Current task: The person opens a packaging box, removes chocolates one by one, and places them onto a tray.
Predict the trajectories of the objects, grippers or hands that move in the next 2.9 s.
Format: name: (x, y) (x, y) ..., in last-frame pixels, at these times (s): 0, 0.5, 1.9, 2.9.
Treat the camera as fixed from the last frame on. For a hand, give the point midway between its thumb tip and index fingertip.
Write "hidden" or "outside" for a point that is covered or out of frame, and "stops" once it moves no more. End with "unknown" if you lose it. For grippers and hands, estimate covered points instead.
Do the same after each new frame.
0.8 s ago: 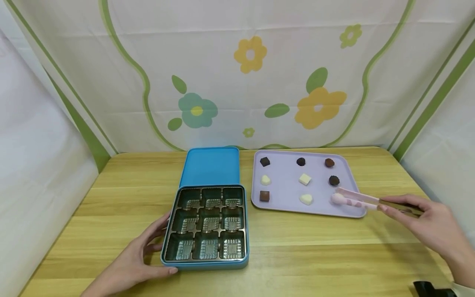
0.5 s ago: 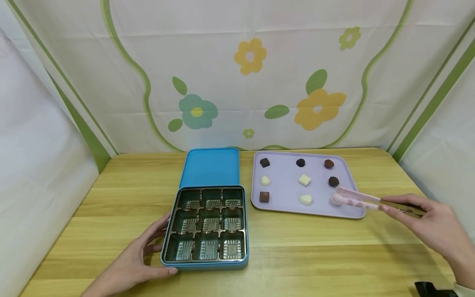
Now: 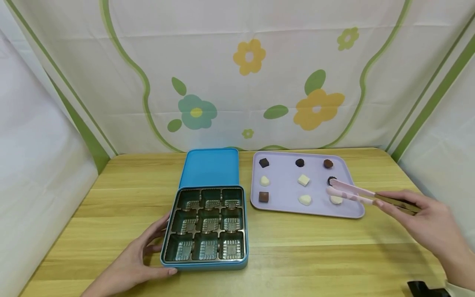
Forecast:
pink-tipped tongs with gold handles: (369, 197) (351, 185) (309, 226) (311, 236)
right hand: (382, 200) (363, 189) (315, 231) (320, 246)

